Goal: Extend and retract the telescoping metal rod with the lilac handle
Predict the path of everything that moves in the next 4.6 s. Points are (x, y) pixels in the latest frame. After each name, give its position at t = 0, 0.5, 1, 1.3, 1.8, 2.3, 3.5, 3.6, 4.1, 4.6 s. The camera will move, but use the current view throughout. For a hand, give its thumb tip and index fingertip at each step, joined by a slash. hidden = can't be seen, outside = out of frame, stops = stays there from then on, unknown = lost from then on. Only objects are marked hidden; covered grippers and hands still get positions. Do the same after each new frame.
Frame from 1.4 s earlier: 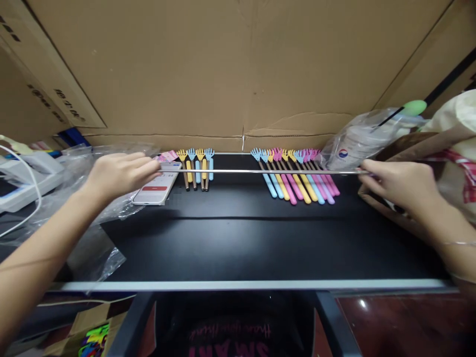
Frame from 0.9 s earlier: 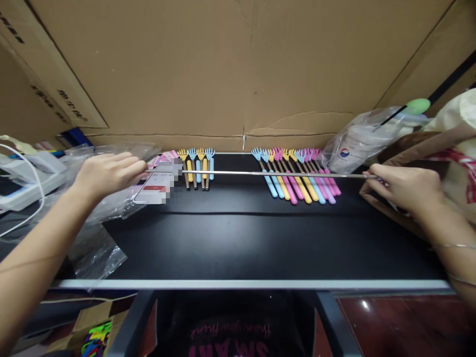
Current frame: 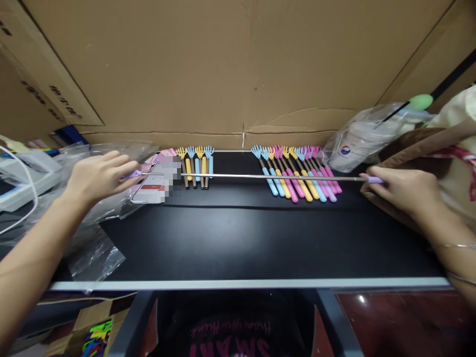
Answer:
telescoping metal rod with lilac handle: (257, 177) (258, 175) (264, 188) (263, 185) (259, 193) (257, 192) (258, 174) (258, 177) (257, 179) (244, 172)
left hand: (142, 175)/(133, 172) (143, 172)/(132, 171) (219, 185)/(205, 184) (228, 185)/(214, 186) (248, 195)/(235, 194) (248, 191)/(237, 191) (143, 172)/(134, 171) (141, 174)/(131, 172) (136, 177)/(126, 179) (129, 169)/(118, 172)
right hand: (364, 184)/(376, 185) (366, 179)/(380, 182) (310, 188)/(312, 189) (299, 187)/(300, 188) (268, 191)/(274, 194) (257, 196)/(270, 194) (367, 182)/(377, 183) (368, 184)/(381, 185) (371, 181)/(383, 184) (357, 171)/(366, 175)

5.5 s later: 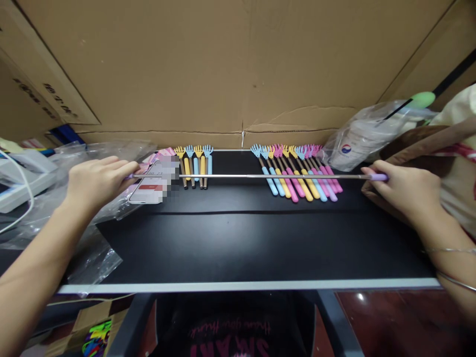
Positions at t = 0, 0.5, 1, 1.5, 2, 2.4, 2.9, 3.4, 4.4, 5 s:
telescoping metal rod with lilac handle: (254, 177) (259, 177) (261, 183) (261, 198) (261, 187) (259, 172) (257, 170) (256, 189) (261, 173) (251, 183)
left hand: (138, 171)/(129, 174) (141, 175)/(137, 175) (202, 181)/(194, 182) (245, 196)/(234, 196) (243, 186)/(233, 185) (136, 165)/(123, 173) (125, 166)/(121, 171) (233, 187)/(220, 188) (142, 170)/(136, 177) (150, 175)/(141, 179)
right hand: (366, 173)/(377, 179) (368, 174)/(379, 177) (316, 184)/(321, 181) (273, 194)/(279, 194) (273, 188)/(284, 186) (366, 182)/(379, 176) (370, 177)/(377, 173) (282, 190)/(288, 193) (366, 185)/(377, 183) (347, 185)/(351, 185)

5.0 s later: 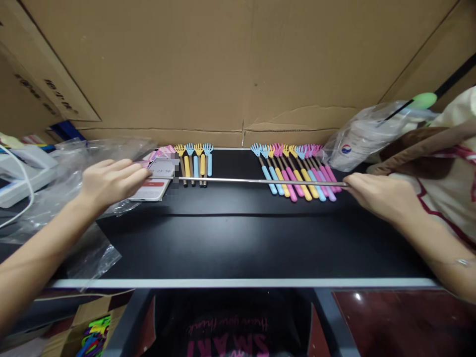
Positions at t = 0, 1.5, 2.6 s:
telescoping metal rod with lilac handle: (250, 181) (254, 171) (253, 180)
left hand: (150, 172)/(141, 176) (129, 161)/(117, 167) (140, 177)/(138, 174)
right hand: (346, 185)/(350, 185) (373, 180)/(382, 181) (365, 186)/(373, 184)

